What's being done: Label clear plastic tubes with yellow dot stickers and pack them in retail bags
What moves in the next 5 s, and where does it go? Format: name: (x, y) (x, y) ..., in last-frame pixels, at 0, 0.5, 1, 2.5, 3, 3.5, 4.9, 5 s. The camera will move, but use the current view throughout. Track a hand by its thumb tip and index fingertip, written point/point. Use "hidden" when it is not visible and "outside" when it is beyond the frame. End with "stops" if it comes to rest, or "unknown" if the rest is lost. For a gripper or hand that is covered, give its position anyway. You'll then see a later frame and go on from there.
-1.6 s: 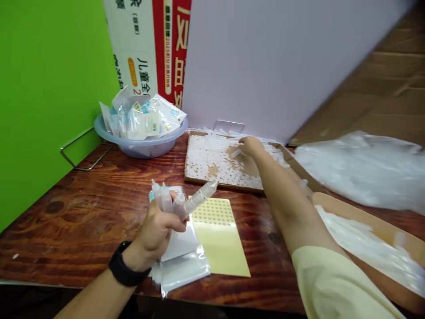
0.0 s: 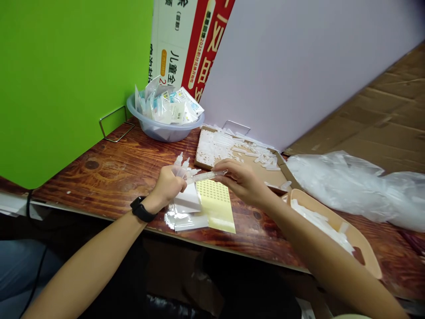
bunch of clear plastic tubes: (185, 173) (190, 185) (191, 192) (186, 191) (186, 191) (189, 195) (180, 185) (179, 183)
left hand: (183, 186)/(184, 184) (183, 198)/(184, 196) (184, 206)/(185, 205) (177, 202)/(174, 199) (178, 201)/(174, 200) (177, 203)/(175, 201) (178, 199)/(177, 197) (178, 200)/(177, 196)
right hand: (216, 176)/(212, 174) (216, 194)/(214, 198) (213, 208)/(213, 205) (206, 204)/(206, 203) (207, 207)/(203, 205) (211, 194)/(210, 212) (208, 201)/(203, 192) (207, 204)/(202, 193)

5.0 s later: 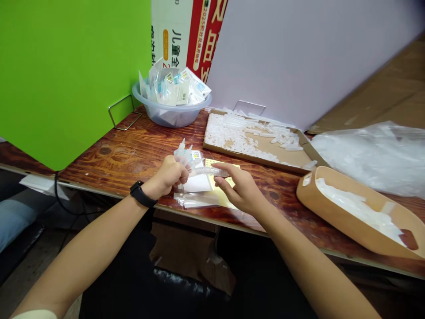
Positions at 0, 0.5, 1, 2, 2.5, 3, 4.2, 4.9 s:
bunch of clear plastic tubes: (186, 159) (193, 167) (195, 169) (197, 174) (199, 174) (203, 179) (206, 179) (198, 172)
left hand: (186, 176)/(184, 173) (186, 183)/(186, 179) (184, 186)/(184, 181) (187, 190)/(185, 184) (190, 188)/(189, 185) (193, 187)/(189, 185) (196, 187)/(194, 187) (189, 184)/(187, 182)
right hand: (215, 178)/(211, 169) (212, 186)/(208, 175) (209, 190)/(205, 181) (206, 197)/(207, 190) (207, 197)/(206, 194) (208, 191)/(213, 202) (212, 191)/(212, 179) (216, 183)/(215, 178)

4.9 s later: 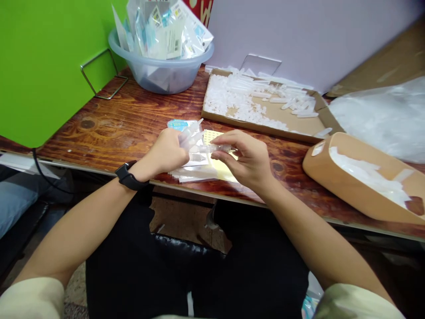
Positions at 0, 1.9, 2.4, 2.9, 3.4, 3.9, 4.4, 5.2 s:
bunch of clear plastic tubes: (192, 142) (192, 146) (192, 145) (196, 143) (195, 146) (197, 155) (196, 144) (196, 154)
right hand: (213, 153)/(212, 148) (207, 162)/(201, 149) (212, 140)/(214, 163) (219, 150)/(218, 147) (214, 157)/(212, 152) (210, 149)/(214, 170) (212, 155)/(213, 149) (207, 158)/(209, 167)

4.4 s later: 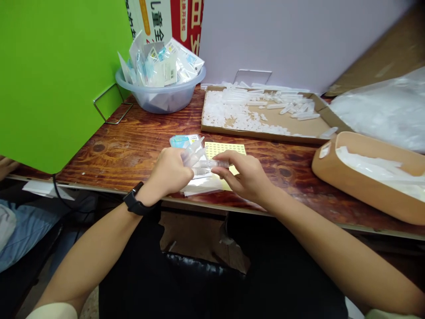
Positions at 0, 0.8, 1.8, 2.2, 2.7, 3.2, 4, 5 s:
bunch of clear plastic tubes: (196, 159) (197, 169) (199, 168) (196, 163) (205, 179) (204, 184) (200, 192) (200, 190)
left hand: (186, 173)/(181, 170) (185, 177)/(183, 176) (188, 180)/(185, 180) (184, 175)/(183, 175) (191, 187)/(188, 186) (214, 202)/(207, 195) (211, 206)/(191, 196) (210, 206)/(192, 198)
right hand: (213, 169)/(213, 163) (207, 172)/(211, 180) (208, 177)/(209, 176) (213, 167)/(209, 166) (216, 177)/(215, 174) (213, 178)/(212, 182) (214, 186)/(214, 183) (212, 184)/(215, 183)

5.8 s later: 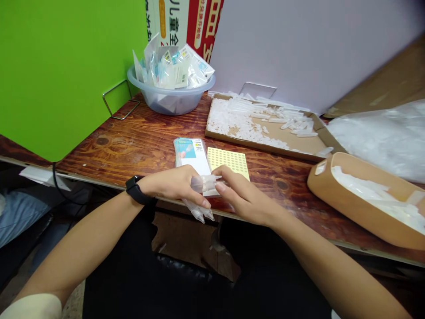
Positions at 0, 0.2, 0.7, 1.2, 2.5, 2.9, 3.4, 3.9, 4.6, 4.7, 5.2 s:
bunch of clear plastic tubes: (200, 192) (200, 193) (200, 192) (201, 192) (205, 168) (203, 166) (208, 172) (209, 179) (196, 162) (191, 151) (188, 154)
yellow dot sticker sheet: (228, 166) (228, 166) (228, 166) (228, 166) (228, 166) (228, 166) (228, 166) (228, 166) (228, 166) (230, 170) (246, 172)
left hand: (213, 209)/(197, 201) (212, 209)/(195, 199) (210, 210)/(199, 201) (211, 210)/(197, 202) (187, 167)/(188, 169) (187, 162)/(187, 167) (190, 164)/(190, 170) (193, 169)/(192, 174) (197, 162)/(188, 163) (201, 157)/(189, 161) (207, 162)/(201, 160)
right hand: (213, 183)/(216, 189) (214, 188)/(214, 188) (211, 191)/(213, 190) (211, 188)/(211, 187) (218, 173)/(217, 170) (219, 167)/(219, 174) (219, 172)/(220, 193) (216, 184)/(217, 190) (234, 164)/(224, 172) (227, 168)/(221, 161) (227, 171)/(225, 172)

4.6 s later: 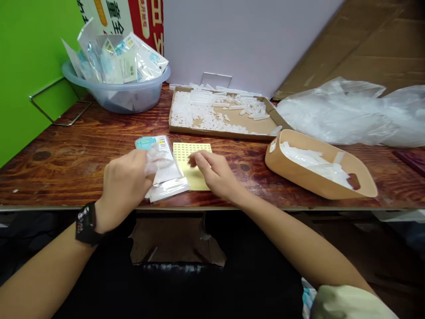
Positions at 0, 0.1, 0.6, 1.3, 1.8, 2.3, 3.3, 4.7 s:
bunch of clear plastic tubes: (155, 163) (147, 152) (143, 156) (144, 154) (147, 149) (146, 148) (151, 149) (153, 138)
yellow dot sticker sheet: (193, 164) (194, 164) (210, 164) (210, 165) (209, 165) (211, 163) (199, 173) (199, 173)
left hand: (155, 163)/(148, 166) (158, 157)/(148, 163) (164, 162)/(159, 160) (161, 155)/(157, 149) (171, 158)/(164, 148) (170, 154)/(160, 148) (172, 146)/(163, 142) (171, 144)/(162, 137)
right hand: (191, 159)/(186, 168) (189, 164)/(185, 157) (193, 166)/(192, 167) (193, 166)/(191, 168) (192, 162)/(193, 166) (196, 161)/(198, 165) (179, 148)/(183, 152) (191, 169)/(187, 172)

